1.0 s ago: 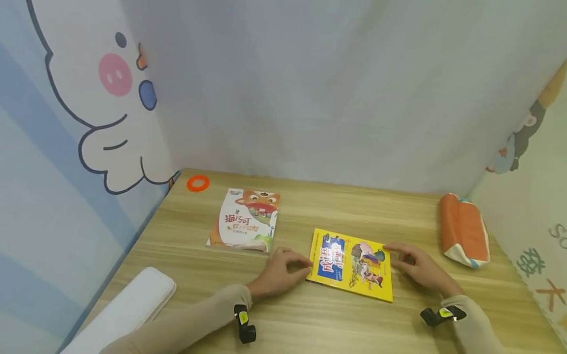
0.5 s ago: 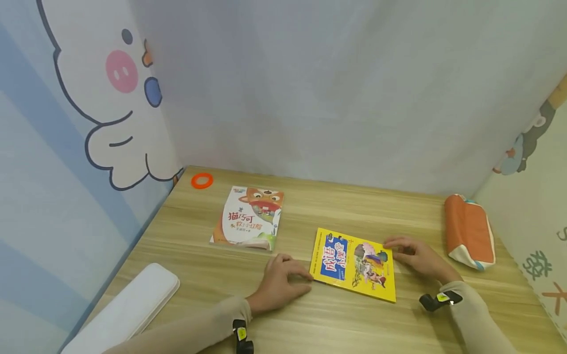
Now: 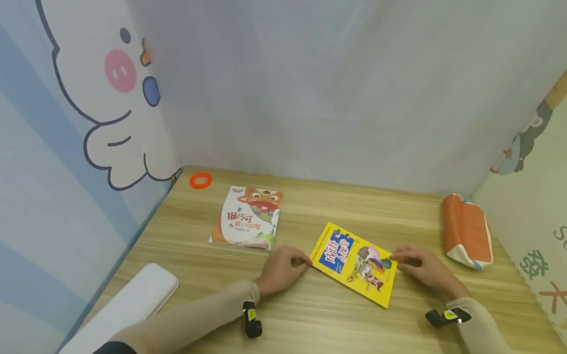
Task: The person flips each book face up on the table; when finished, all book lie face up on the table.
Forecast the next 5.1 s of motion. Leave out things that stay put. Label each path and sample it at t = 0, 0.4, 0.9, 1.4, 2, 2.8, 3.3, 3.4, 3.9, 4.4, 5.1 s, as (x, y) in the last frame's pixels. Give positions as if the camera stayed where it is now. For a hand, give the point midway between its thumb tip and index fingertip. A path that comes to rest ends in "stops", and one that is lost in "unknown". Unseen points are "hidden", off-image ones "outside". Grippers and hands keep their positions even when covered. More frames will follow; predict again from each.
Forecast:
yellow book: (354, 264) (356, 263) (351, 257) (351, 256) (349, 245) (343, 237) (342, 233) stops
left hand: (307, 260) (309, 238) (310, 224) (312, 223) (315, 214) (313, 207) (312, 204) stops
right hand: (383, 257) (385, 274) (372, 281) (370, 279) (366, 270) (361, 260) (359, 256) stops

